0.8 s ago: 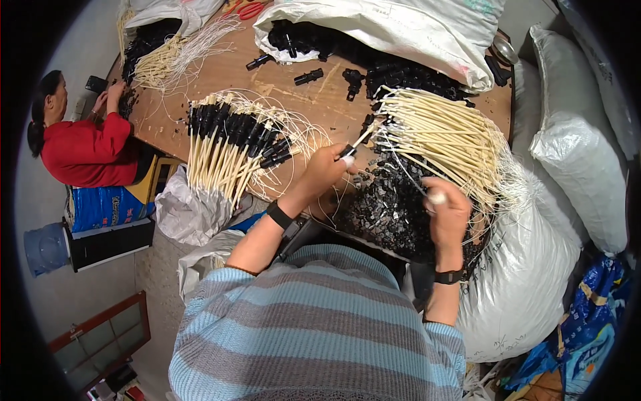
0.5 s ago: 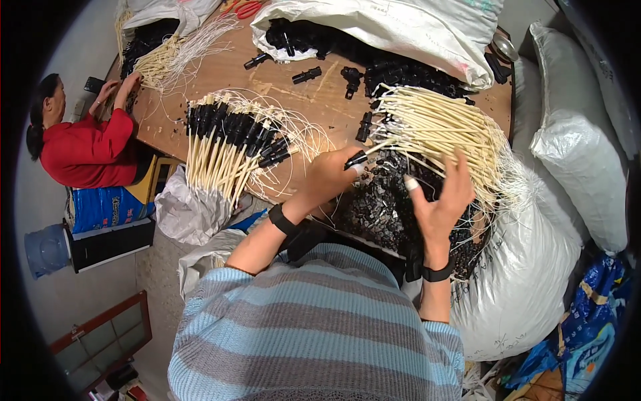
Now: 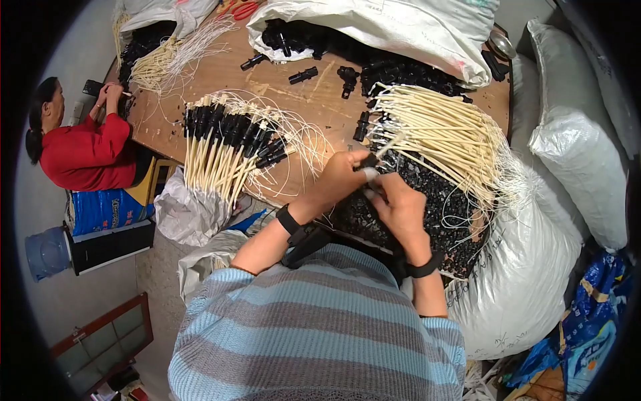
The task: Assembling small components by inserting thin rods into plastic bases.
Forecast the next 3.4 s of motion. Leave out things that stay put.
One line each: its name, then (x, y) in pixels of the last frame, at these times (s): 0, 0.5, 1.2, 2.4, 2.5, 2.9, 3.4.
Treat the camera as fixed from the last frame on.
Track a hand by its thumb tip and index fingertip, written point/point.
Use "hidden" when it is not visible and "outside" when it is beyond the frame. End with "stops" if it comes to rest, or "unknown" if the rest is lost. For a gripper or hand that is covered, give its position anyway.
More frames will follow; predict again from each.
black plastic base: (367, 162) (362, 171) (358, 180) hidden hidden (370, 173) (382, 179)
thin cream rod with white string: (386, 148) (386, 168) (401, 189) (347, 186) hidden hidden hidden
left hand: (370, 169)/(371, 168) (348, 175)/(364, 163) (357, 191)/(376, 172) (353, 163)/(358, 155) (367, 174)/(370, 167) (378, 174)/(383, 161) (371, 187)/(387, 170)
right hand: (375, 190)/(379, 179) (386, 180)/(386, 173) (375, 188)/(375, 180) (388, 181)/(388, 182) (385, 178)/(385, 180) (384, 176)/(381, 175) (402, 181)/(396, 171)

